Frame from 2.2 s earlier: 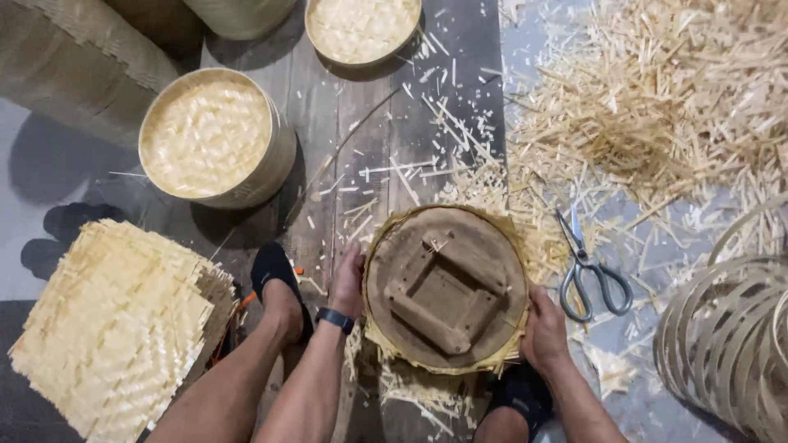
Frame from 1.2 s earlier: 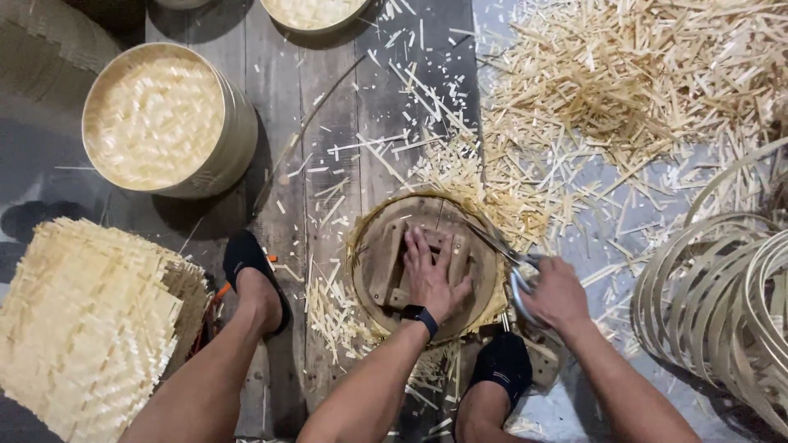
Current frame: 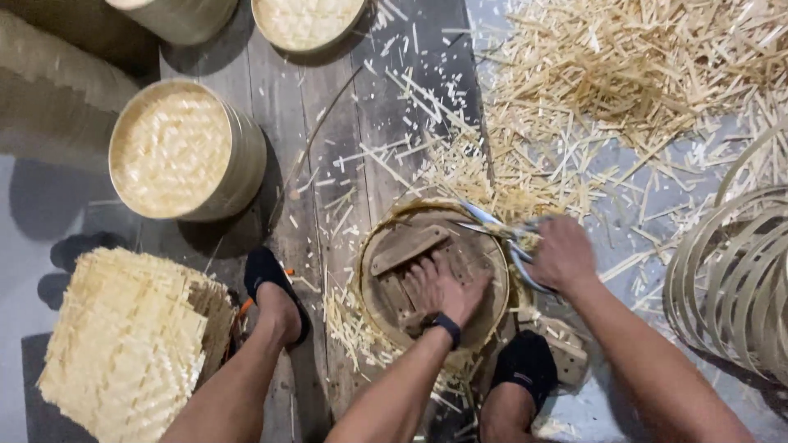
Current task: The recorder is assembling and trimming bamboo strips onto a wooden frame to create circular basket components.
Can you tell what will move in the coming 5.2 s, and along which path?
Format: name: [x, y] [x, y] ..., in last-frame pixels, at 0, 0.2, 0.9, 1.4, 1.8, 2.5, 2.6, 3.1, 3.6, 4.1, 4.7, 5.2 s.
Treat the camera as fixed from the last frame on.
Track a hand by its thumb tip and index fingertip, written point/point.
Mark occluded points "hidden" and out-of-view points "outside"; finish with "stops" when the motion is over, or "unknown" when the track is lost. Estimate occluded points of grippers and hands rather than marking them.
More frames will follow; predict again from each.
large metal scissors: [512, 237] [525, 240] [497, 229] [509, 242] [495, 238] [504, 239] [496, 231] [500, 234] [512, 239] [522, 246] [493, 238] [601, 308]
round wooden mold: [433, 277] [433, 276] [434, 282] [427, 286] [420, 281] [430, 287] [433, 280] [428, 280] [426, 283] [425, 285] [429, 292] [427, 295]
round woven bamboo tray: [433, 278] [433, 276] [434, 282] [427, 286] [421, 281] [431, 286] [435, 280] [429, 280] [426, 283] [426, 285] [430, 292] [427, 295]
left hand: [484, 275]/[430, 253] [481, 290]/[434, 253] [463, 325]/[444, 269] [430, 324]/[449, 280] [466, 290]/[419, 243] [458, 332]/[459, 265] [458, 333]/[459, 267] [481, 280]/[428, 251] [473, 316]/[438, 261] [438, 346]/[447, 285] [417, 357]/[451, 303] [418, 357]/[453, 304]
right hand: [518, 252]/[549, 237] [538, 250]/[553, 247] [504, 245]/[536, 236] [523, 250]/[543, 245] [521, 253]/[531, 247] [517, 250]/[542, 243] [521, 250]/[539, 243] [519, 243]/[531, 229] [523, 250]/[542, 239] [535, 256]/[544, 251] [514, 250]/[529, 232] [588, 306]/[598, 303]

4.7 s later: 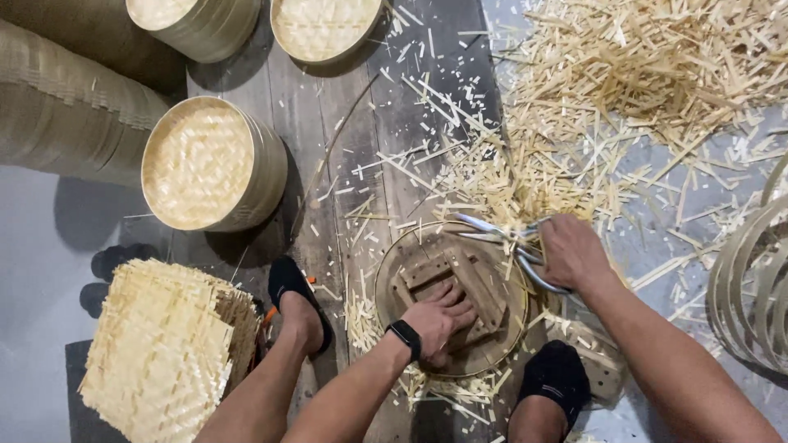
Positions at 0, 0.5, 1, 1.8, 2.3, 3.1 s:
large metal scissors: [517, 242] [637, 317] [605, 245] [591, 220] stops
round wooden mold: [451, 298] [449, 301] [461, 301] [461, 301] [460, 299] [462, 281]
round woven bamboo tray: [451, 298] [448, 301] [464, 302] [466, 297] [461, 298] [457, 283]
left hand: [438, 364]/[473, 310] [439, 364]/[475, 311] [457, 254]/[455, 252] [501, 227]/[490, 223] [406, 244]/[398, 246] [417, 337]/[406, 337]
right hand: [539, 256]/[555, 237] [622, 315]/[634, 312] [588, 259]/[602, 259] [527, 292]/[536, 296] [531, 315]/[534, 321] [528, 321]/[537, 320]

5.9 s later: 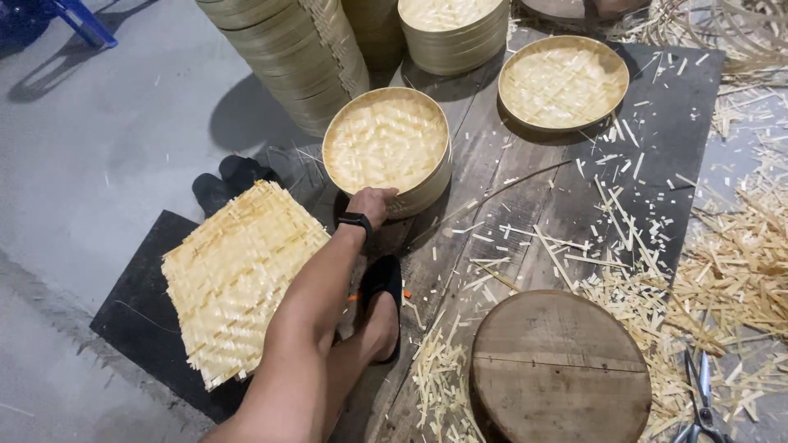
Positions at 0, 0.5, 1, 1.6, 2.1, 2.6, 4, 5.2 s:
round woven bamboo tray: [385, 143] [402, 160] stops
square woven bamboo mat: [244, 281] [248, 277] [306, 212] [569, 394] [574, 389] [594, 389] [571, 402] [592, 396]
left hand: [382, 204]/[394, 191] [289, 346]/[264, 299] [319, 275]/[328, 259] [485, 348]/[462, 318] [478, 340]/[468, 337] [498, 355]/[486, 355] outside/[562, 402] [548, 302]/[572, 316]

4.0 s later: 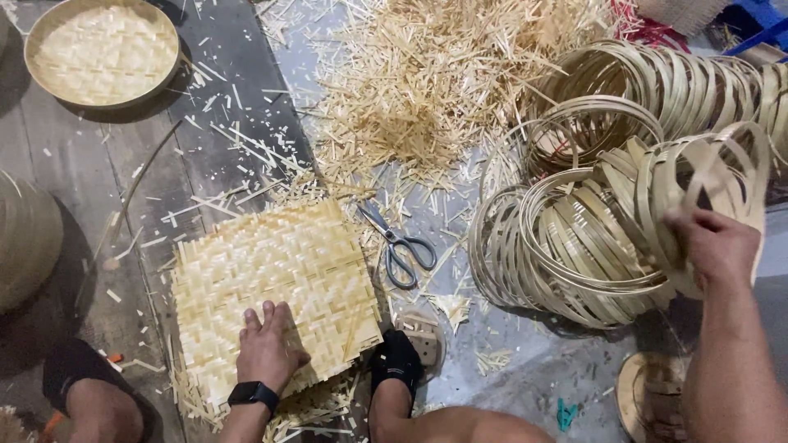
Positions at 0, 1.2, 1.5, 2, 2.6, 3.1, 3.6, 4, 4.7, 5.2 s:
square woven bamboo mat: [276, 299] [273, 283] [273, 283] [273, 283] [273, 283] [273, 283] [273, 283] [273, 283] [271, 270] [270, 271]
thin bamboo hoop: [720, 203] [296, 210] [257, 242] [240, 239] [251, 260] [276, 272] [286, 280] [293, 281] [277, 278] [277, 276]
left hand: [303, 357]/[279, 304] [159, 257]/[193, 249] [136, 285]/[160, 287] [136, 290]/[147, 292] [134, 303]/[155, 297] [199, 315]/[191, 309] [211, 317]/[201, 311] [220, 317]/[213, 313] [241, 231]/[234, 213] [247, 208]/[250, 221]
right hand: [673, 218]/[688, 214] [401, 276]/[356, 271] [316, 174]/[305, 146] [326, 192]/[316, 178] [332, 228]/[327, 213] [340, 245]/[340, 227] [347, 246]/[353, 236] [354, 251]/[358, 239] [270, 364]/[253, 316] [249, 211]/[246, 190]

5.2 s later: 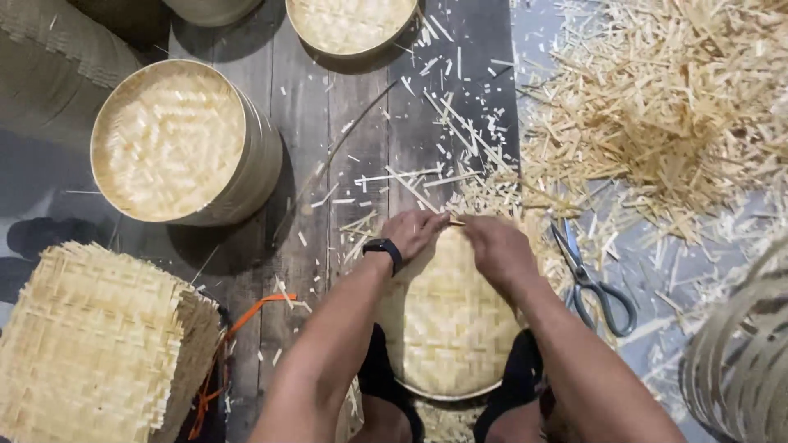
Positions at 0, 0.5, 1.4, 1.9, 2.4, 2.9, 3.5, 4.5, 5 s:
large metal scissors: [587, 285] [587, 285] [587, 285] [587, 285] [579, 297] [571, 308] [534, 331] [546, 321] [528, 321]
round wooden mold: hidden hidden hidden hidden [454, 333] [450, 356] [444, 341] [436, 350] [426, 348]
square woven bamboo mat: [451, 308] [457, 308] [468, 315] [461, 324] [457, 331] [453, 362] [445, 346] [438, 359] [428, 353]
thin bamboo hoop: [451, 308] [456, 309] [465, 310] [460, 324] [456, 340] [450, 356] [444, 341] [436, 353] [426, 348]
left hand: [446, 215]/[438, 222] [436, 223]/[427, 226] [386, 290]/[376, 276] unknown
right hand: [457, 233]/[462, 206] [513, 241]/[511, 268] [652, 374]/[661, 373] unknown

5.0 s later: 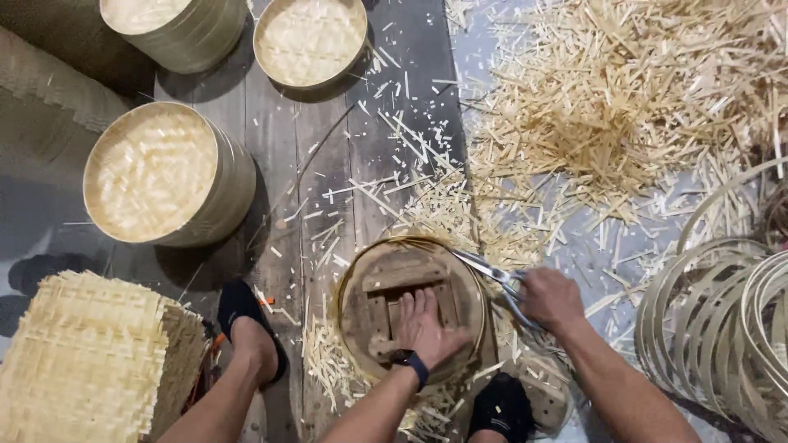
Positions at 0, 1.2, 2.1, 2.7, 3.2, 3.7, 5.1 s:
large metal scissors: [505, 282] [514, 265] [518, 257] [534, 281] [522, 278] [514, 279] [504, 257]
left hand: [467, 325]/[424, 284] [419, 345]/[437, 311] [456, 331]/[430, 278] [428, 353]/[440, 299] [458, 328]/[417, 287] [451, 356]/[425, 293] [403, 349]/[434, 324]
right hand: [518, 289]/[528, 280] [505, 277]/[519, 260] [504, 281]/[520, 269] [514, 292]/[533, 282] [500, 295]/[525, 280] [497, 290]/[516, 270] [501, 280]/[509, 264]

